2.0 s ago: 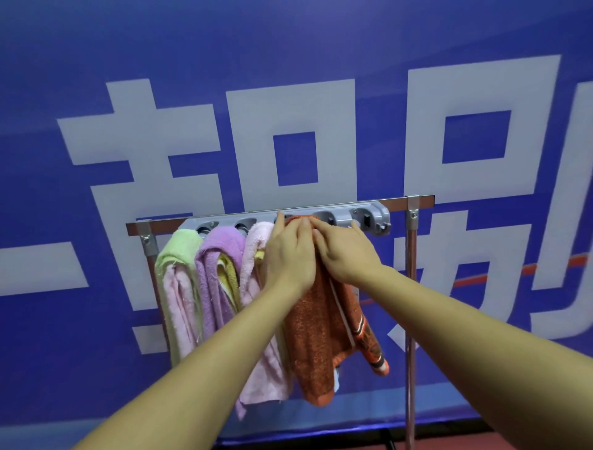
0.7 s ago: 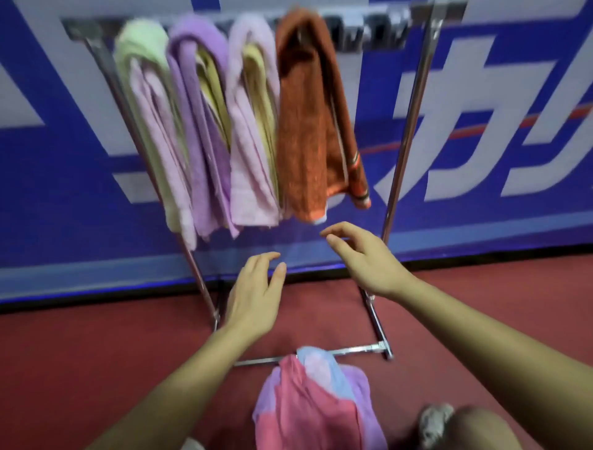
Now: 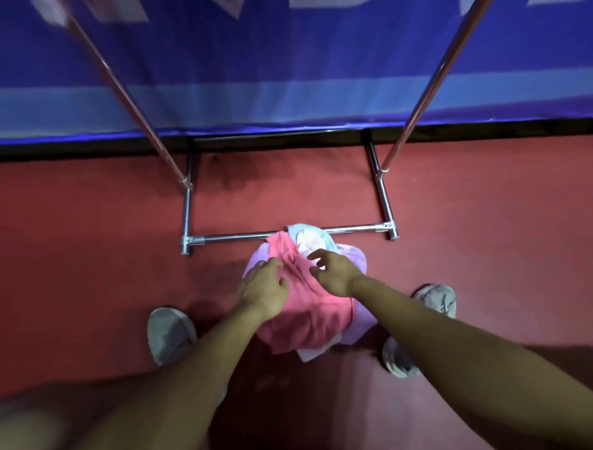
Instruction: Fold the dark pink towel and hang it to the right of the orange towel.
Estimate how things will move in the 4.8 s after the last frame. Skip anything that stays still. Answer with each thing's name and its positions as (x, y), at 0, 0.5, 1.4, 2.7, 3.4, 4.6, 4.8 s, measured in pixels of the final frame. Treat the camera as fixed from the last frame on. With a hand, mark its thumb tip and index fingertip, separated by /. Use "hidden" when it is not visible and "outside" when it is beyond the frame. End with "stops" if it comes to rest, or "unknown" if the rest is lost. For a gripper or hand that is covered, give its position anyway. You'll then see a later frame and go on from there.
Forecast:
dark pink towel: (306, 302) (294, 292) (305, 270) (320, 228) (324, 233) (288, 224) (289, 225)
left hand: (283, 277)/(280, 267) (273, 298)/(273, 291) (297, 237)/(301, 224) (317, 190)/(318, 193) (307, 214)/(309, 193) (248, 175)/(249, 176) (221, 173)/(219, 175)
right hand: (312, 271)/(310, 262) (308, 296)/(310, 302) (337, 219)/(329, 230) (336, 223)/(333, 205) (331, 213)/(324, 228) (340, 227)/(342, 236) (332, 222)/(349, 236)

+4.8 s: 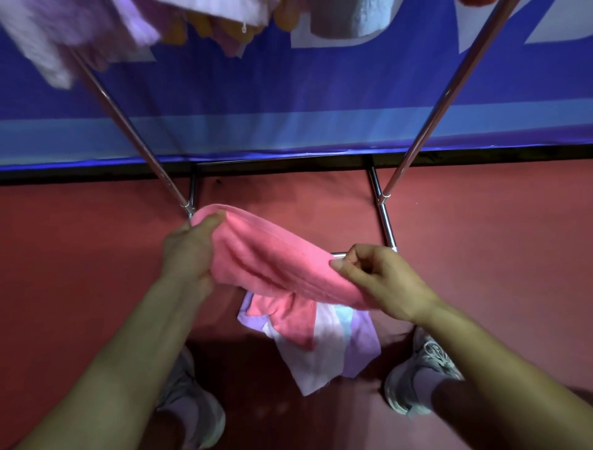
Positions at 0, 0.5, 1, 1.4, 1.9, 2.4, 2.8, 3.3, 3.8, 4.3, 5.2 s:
dark pink towel: (287, 274) (294, 277) (310, 281) (309, 283) (306, 290) (300, 287) (303, 303) hidden hidden hidden hidden
left hand: (221, 212)/(219, 215) (270, 240)/(269, 245) (309, 260)/(311, 262) (286, 252)/(303, 251) (292, 275)/(299, 241) (297, 242)/(291, 240) (264, 218)/(264, 217) unknown
right hand: (332, 264)/(350, 278) (327, 266)/(329, 268) (315, 259)/(315, 261) (312, 262)/(309, 259) (328, 269)/(316, 272) (346, 268)/(338, 263) (370, 231)/(367, 233) unknown

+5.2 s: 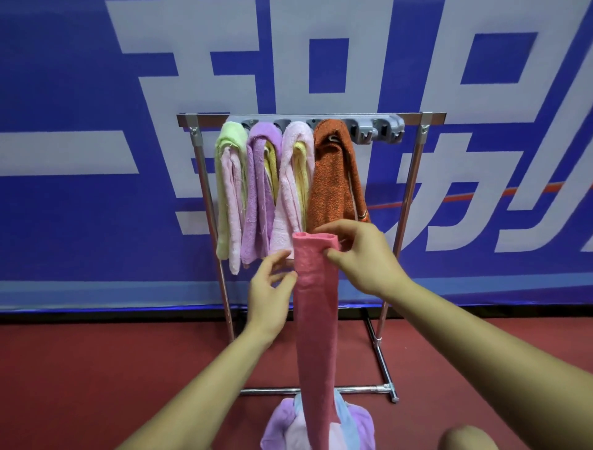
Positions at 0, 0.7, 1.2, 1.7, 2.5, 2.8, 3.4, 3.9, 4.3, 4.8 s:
dark pink towel: (316, 334) (330, 304) (309, 321) (327, 304) (382, 266) (384, 199) (369, 213) (361, 211) (363, 208) (366, 243)
left hand: (294, 273)/(294, 254) (308, 291)/(313, 293) (310, 277)/(314, 277) (310, 274)/(316, 274) (379, 212)/(381, 210) (380, 127)/(380, 128) (364, 121)/(364, 123) (360, 134)/(359, 132) (371, 143)/(367, 149) (321, 289)/(320, 293)
right hand: (329, 251)/(315, 234) (395, 233)/(393, 210) (321, 287)/(312, 265) (348, 251)/(337, 243) (396, 188)/(393, 189) (407, 110)/(403, 113) (381, 141)/(377, 138) (377, 130)/(372, 131) (383, 142)/(373, 138) (344, 304)/(337, 305)

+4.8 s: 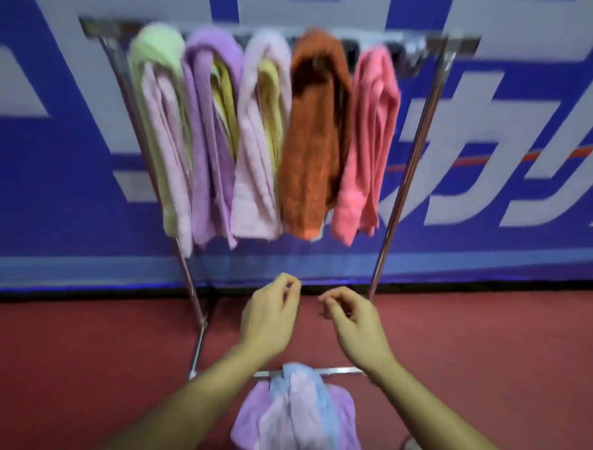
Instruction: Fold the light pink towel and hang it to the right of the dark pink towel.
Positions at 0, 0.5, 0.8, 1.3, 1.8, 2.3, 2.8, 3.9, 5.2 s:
light pink towel: (295, 418) (295, 418) (295, 418) (299, 426) (291, 398) (268, 357) (283, 386) (293, 413) (290, 355)
left hand: (299, 285)/(298, 288) (272, 383)/(275, 387) (283, 408)/(288, 406) (302, 432)/(304, 434) (295, 366)/(304, 368) (255, 348)/(270, 337) (278, 374)/(275, 381) (264, 363)/(272, 362) (273, 351)/(267, 355)
right hand: (329, 302)/(320, 304) (301, 383)/(296, 372) (310, 373)/(301, 364) (315, 381)/(305, 372) (303, 377)/(290, 365) (279, 361)/(273, 349) (296, 361)/(290, 343) (282, 447)/(283, 443) (334, 331)/(330, 334)

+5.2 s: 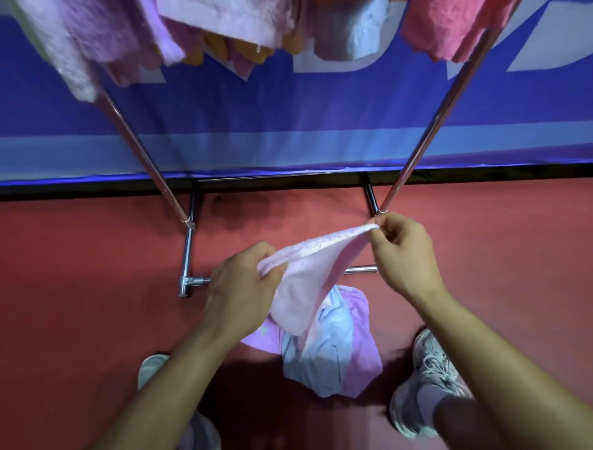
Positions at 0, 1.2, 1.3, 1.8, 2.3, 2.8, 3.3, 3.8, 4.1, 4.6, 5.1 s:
light pink towel: (310, 274) (326, 287) (327, 278) (319, 275) (306, 284) (310, 279) (313, 283) (313, 291) (312, 289) (310, 284) (311, 296)
left hand: (280, 264)/(271, 269) (320, 246)/(316, 248) (325, 258)/(313, 255) (280, 254)/(268, 269) (241, 262)/(246, 261) (284, 262)/(291, 268) (292, 268)/(293, 267) (310, 272)/(316, 269) (291, 257)/(311, 256) (293, 276)/(283, 220) (296, 245)/(297, 250)
right hand: (372, 233)/(365, 237) (329, 244)/(329, 243) (340, 229)/(341, 232) (372, 232)/(380, 241) (383, 264)/(379, 268) (336, 249)/(334, 259) (328, 250)/(328, 258) (315, 258)/(312, 264) (314, 265)/(308, 249) (331, 253)/(318, 255) (329, 294)/(331, 279)

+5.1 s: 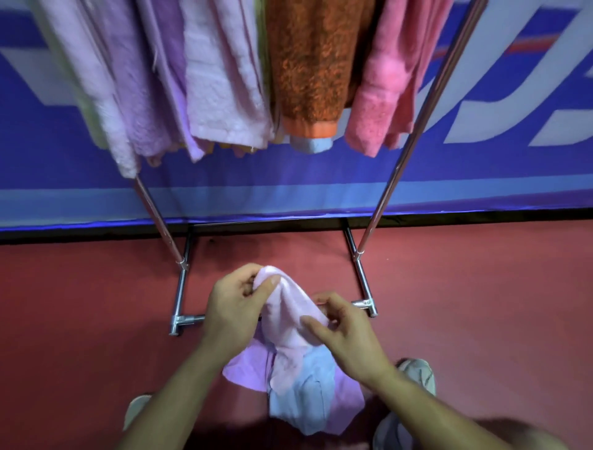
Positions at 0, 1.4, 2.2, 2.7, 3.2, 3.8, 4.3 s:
light pink towel: (289, 320) (363, 277) outside (366, 250) (382, 267) (360, 384) (385, 271)
left hand: (277, 279)/(279, 283) outside unknown
right hand: (304, 319)/(306, 307) outside (395, 74)/outside unknown

